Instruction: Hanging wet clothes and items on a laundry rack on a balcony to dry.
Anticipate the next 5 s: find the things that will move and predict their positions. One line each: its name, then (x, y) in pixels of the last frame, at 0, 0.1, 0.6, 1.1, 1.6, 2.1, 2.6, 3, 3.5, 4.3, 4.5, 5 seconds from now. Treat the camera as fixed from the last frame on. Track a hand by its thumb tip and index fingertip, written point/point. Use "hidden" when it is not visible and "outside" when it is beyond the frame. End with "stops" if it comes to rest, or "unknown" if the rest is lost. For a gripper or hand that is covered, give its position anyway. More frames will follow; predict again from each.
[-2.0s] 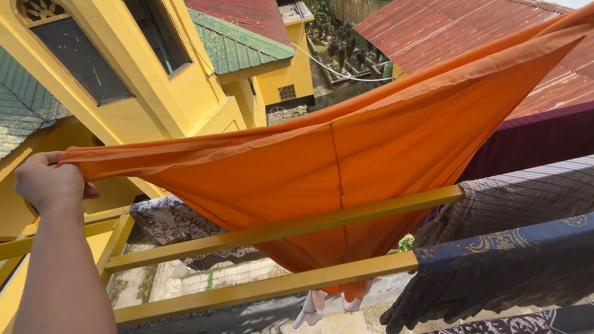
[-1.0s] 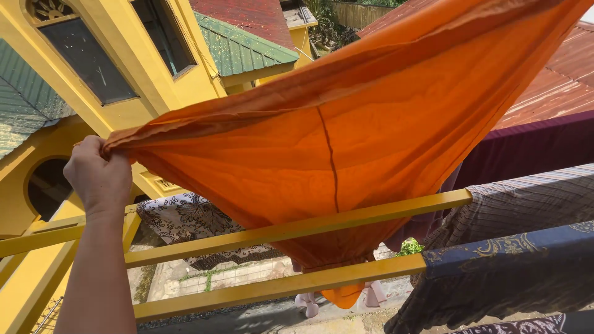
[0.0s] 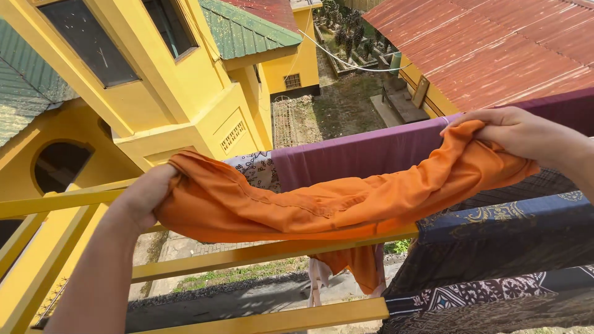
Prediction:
orange cloth: (334, 209) (335, 213) (339, 219) (343, 220) (342, 212) (330, 228) (329, 220) (337, 228) (327, 225) (329, 221) (326, 224) (326, 228)
left hand: (183, 160)/(194, 166) (226, 194)/(228, 201) (261, 256)/(255, 243) (257, 226)/(253, 235) (199, 218)/(201, 217) (238, 222)/(232, 229) (217, 207)/(209, 202) (221, 220)/(216, 222) (213, 202)/(210, 209) (214, 206)/(215, 213) (214, 207)/(214, 214) (231, 212)/(225, 202)
right hand: (481, 134)/(452, 131) (463, 154)/(438, 157) (418, 234)/(415, 220) (433, 198)/(443, 210) (500, 170)/(487, 162) (437, 195)/(440, 200) (452, 167)/(448, 169) (458, 181)/(463, 192) (465, 166)/(462, 167) (446, 168)/(448, 174) (447, 166)/(452, 173) (463, 170)/(469, 175)

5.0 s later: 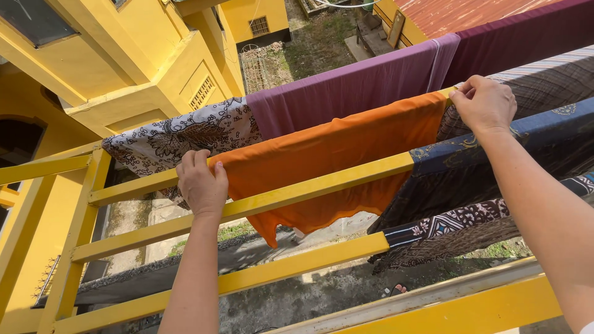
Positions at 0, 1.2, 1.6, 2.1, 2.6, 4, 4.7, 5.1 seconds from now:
orange cloth: (320, 169) (318, 133) (318, 133) hidden hidden hidden hidden hidden
left hand: (217, 166)/(208, 157) (477, 210)/(469, 180) outside (576, 318)/(577, 305) outside/(591, 328) outside outside outside
right hand: (457, 93)/(463, 99) outside outside outside outside outside outside outside

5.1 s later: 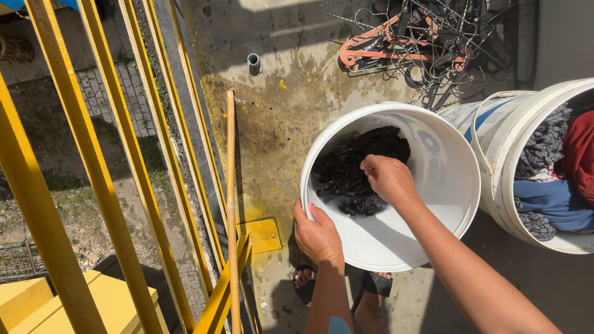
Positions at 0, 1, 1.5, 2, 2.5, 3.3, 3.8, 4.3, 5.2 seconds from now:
black garment: (360, 170) (404, 201) outside (490, 314) (434, 318) outside outside hidden hidden
left hand: (311, 208)/(302, 202) (317, 216)/(275, 204) (416, 298)/(410, 265) outside outside/(425, 313) outside outside unknown
right hand: (370, 175)/(366, 164) (504, 238)/(528, 245) outside (583, 308)/(492, 266) (480, 314)/(470, 279) outside outside unknown

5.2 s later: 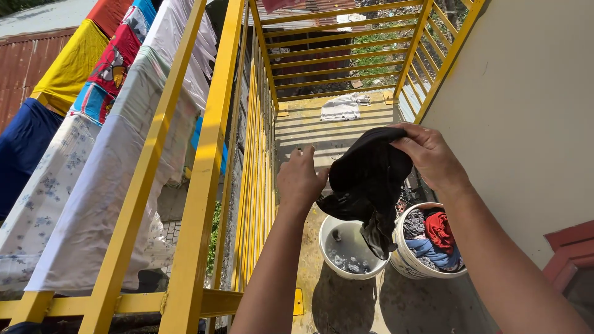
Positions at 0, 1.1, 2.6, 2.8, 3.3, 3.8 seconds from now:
black garment: (369, 186) (356, 162) (348, 153) (349, 151) (340, 140) (345, 156)
left hand: (323, 168)/(313, 153) (357, 162)/(360, 156) (356, 137)/(346, 132) (324, 154)/(330, 137) (299, 135)/(311, 135) (331, 152)/(337, 165)
right hand: (392, 141)/(384, 134) (379, 167)/(375, 158) (374, 169)/(375, 165) (396, 152)/(397, 147) (413, 104)/(410, 110) (361, 145)/(355, 131)

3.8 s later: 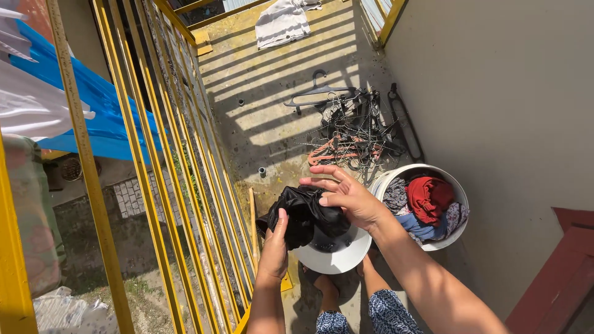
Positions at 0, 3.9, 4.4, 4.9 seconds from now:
black garment: (304, 215) hidden hidden (259, 175)
metal wire hanger: hidden (346, 148) (345, 124) (364, 128)
right hand: (326, 205)/(312, 171) (341, 155)/(343, 150) (351, 122)/(352, 123) (357, 133)/(358, 124)

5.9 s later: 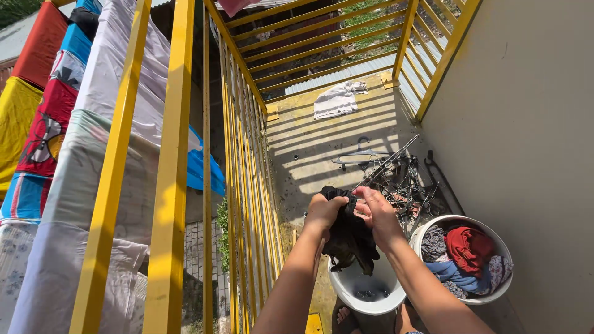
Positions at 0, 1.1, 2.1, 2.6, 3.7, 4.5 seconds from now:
black garment: (349, 232) (375, 192) (422, 199) (349, 227) (343, 185) (364, 238)
metal wire hanger: (381, 169) (399, 168) (417, 179) (360, 208) (378, 208) (380, 200)
left hand: (351, 197)/(338, 205) (325, 205)/(333, 205) (348, 215)/(354, 222) (337, 196)/(337, 202) (370, 204)/(379, 235) (343, 218)/(331, 214)
right hand: (367, 189)/(357, 188) (404, 148)/(406, 159) (435, 114)/(464, 114) (407, 191)/(408, 185) (376, 161)/(373, 165) (387, 165)/(385, 174)

